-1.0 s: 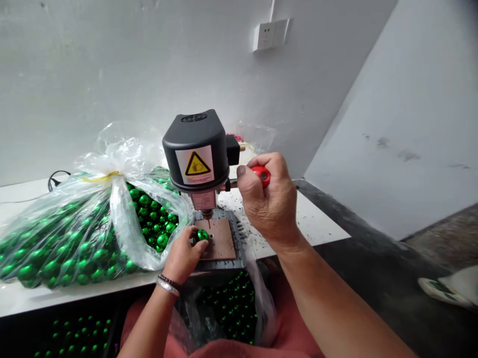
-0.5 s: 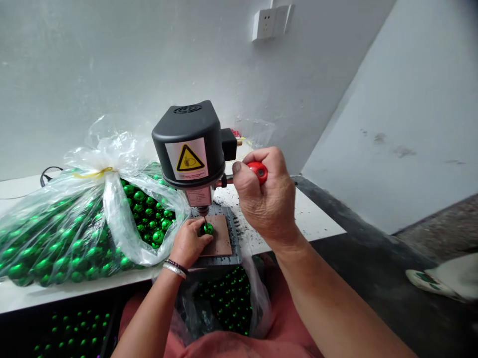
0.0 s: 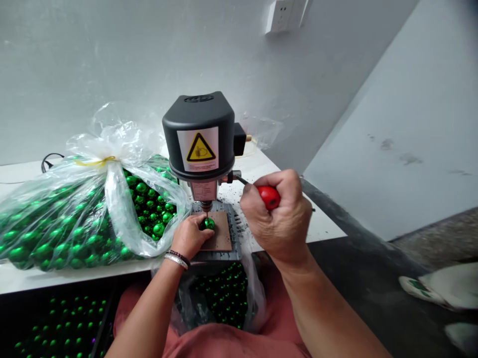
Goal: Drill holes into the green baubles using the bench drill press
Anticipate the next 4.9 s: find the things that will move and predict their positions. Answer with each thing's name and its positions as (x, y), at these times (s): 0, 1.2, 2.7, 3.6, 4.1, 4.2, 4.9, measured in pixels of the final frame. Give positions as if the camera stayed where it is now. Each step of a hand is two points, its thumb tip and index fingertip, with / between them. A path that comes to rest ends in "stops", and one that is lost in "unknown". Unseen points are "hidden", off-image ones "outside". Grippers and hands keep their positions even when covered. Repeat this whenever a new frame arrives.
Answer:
drill press feed lever with red knob: (267, 197) (266, 148) (270, 160) (265, 204) (261, 218) (257, 225) (269, 159)
left hand: (211, 231)/(209, 217) (209, 232)/(208, 226) (208, 230)/(204, 217) (213, 229)/(210, 215) (212, 230)/(209, 216) (213, 230)/(208, 216) (174, 216)/(178, 209)
right hand: (248, 186)/(259, 192) (245, 138)/(256, 151) (251, 147)/(257, 158) (253, 193)/(258, 201) (246, 213)/(249, 212) (245, 216)/(248, 215) (249, 149)/(258, 159)

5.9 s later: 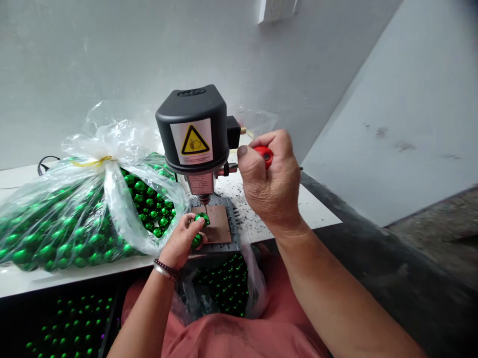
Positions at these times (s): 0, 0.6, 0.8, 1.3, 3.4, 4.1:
drill press feed lever with red knob: (262, 157) (263, 140) (253, 114) (255, 113) (262, 135) (254, 114)
shiny green bauble: (196, 241) hidden hidden hidden (189, 244) (199, 221)
left hand: (206, 218)/(201, 219) (205, 221)/(202, 213) (206, 220)/(203, 212) (210, 223)/(204, 211) (189, 218)/(199, 230) (203, 224)/(197, 214)
right hand: (242, 148)/(250, 155) (243, 130)/(254, 144) (233, 109)/(251, 121) (243, 99)/(253, 119) (242, 124)/(252, 138) (239, 106)/(253, 122)

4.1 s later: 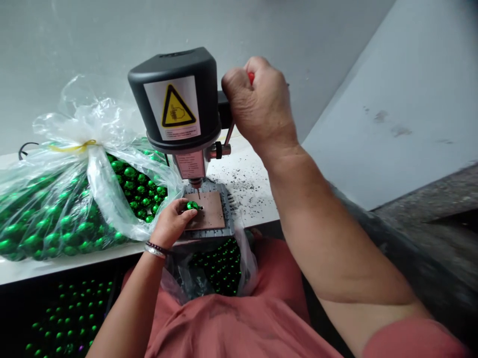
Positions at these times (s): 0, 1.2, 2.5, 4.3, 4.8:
drill press feed lever with red knob: (249, 80) (255, 173) (253, 93) (257, 102) (259, 101)
shiny green bauble: (192, 208) (202, 205) (198, 233) hidden hidden
left hand: (196, 210)/(190, 201) (206, 210)/(207, 199) (203, 240)/(202, 221) unknown
right hand: (231, 69)/(247, 92) (238, 159)/(244, 165) (229, 80)/(240, 105) (232, 88)/(249, 110) (233, 90)/(251, 111)

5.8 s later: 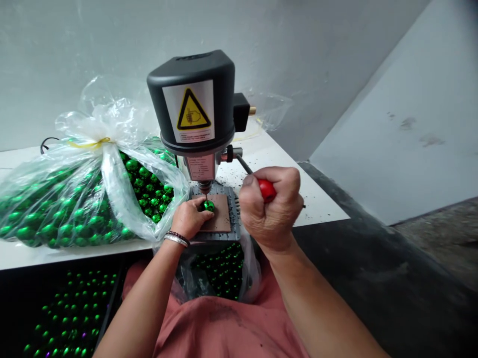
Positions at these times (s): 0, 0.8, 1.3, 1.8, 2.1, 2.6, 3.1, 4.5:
drill press feed lever with red knob: (265, 190) (276, 104) (276, 106) (278, 107) (279, 109) (279, 119) (278, 122) (272, 170)
shiny green bauble: (208, 206) (205, 217) hidden hidden hidden hidden hidden hidden
shiny green bauble: hidden hidden (189, 215) (198, 210) (203, 207) (206, 205) stops
left hand: (212, 212)/(207, 198) (211, 224)/(208, 215) (178, 196)/(193, 205) unknown
right hand: (247, 181)/(252, 183) (253, 87)/(262, 114) (252, 90)/(264, 114) (252, 92)/(264, 115) (253, 93)/(267, 116) (253, 105)/(267, 124) (255, 109)/(264, 124) (252, 161)/(261, 169)

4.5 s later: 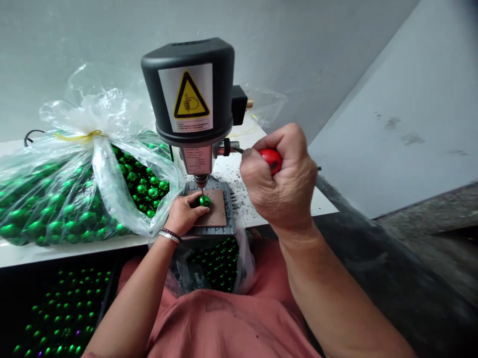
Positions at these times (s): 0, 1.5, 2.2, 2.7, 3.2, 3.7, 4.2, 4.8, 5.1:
drill press feed lever with red knob: (270, 161) (275, 124) (274, 130) (274, 133) (276, 134) (273, 136) (275, 138) stops
shiny green bauble: (205, 201) (199, 220) (199, 237) hidden hidden hidden hidden hidden hidden
shiny green bauble: hidden hidden hidden hidden (158, 193) (192, 205) (200, 203) (200, 202) (204, 204)
left hand: (208, 207)/(203, 192) (201, 229)/(199, 211) (201, 250)/(200, 223) (162, 189)/(160, 179) (163, 194)/(161, 185) (195, 205)/(193, 197) (203, 207)/(199, 197) (203, 206)/(201, 193) (207, 208)/(203, 196)
right hand: (250, 152)/(259, 161) (251, 113)/(259, 125) (249, 120)/(259, 131) (249, 122)/(254, 131) (251, 123)/(254, 131) (250, 124)/(256, 137) (251, 126)/(255, 137) (249, 130)/(255, 138) (249, 130)/(254, 139)

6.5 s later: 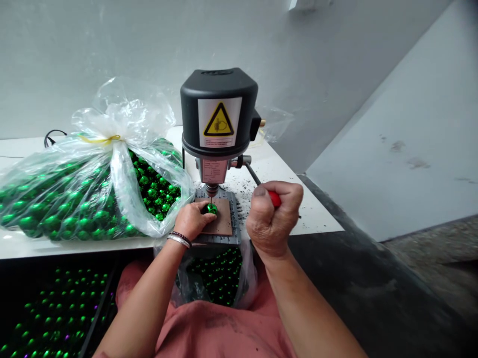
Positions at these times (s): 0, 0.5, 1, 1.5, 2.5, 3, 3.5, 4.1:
drill press feed lever with red knob: (273, 199) (292, 143) (291, 146) (289, 152) (288, 159) (287, 162) (278, 186) (272, 199)
shiny green bauble: hidden hidden (192, 226) (201, 215) (209, 209) stops
left hand: (215, 214)/(210, 202) (213, 219)/(211, 209) (188, 198)/(198, 213) (210, 219)/(201, 204) (214, 213)/(209, 201) stops
right hand: (258, 192)/(259, 190) (272, 135)/(274, 151) (269, 134)/(273, 146) (271, 139)/(272, 152) (270, 148)/(271, 155) (268, 152)/(272, 159) (261, 177)/(269, 182) (256, 191)/(258, 192)

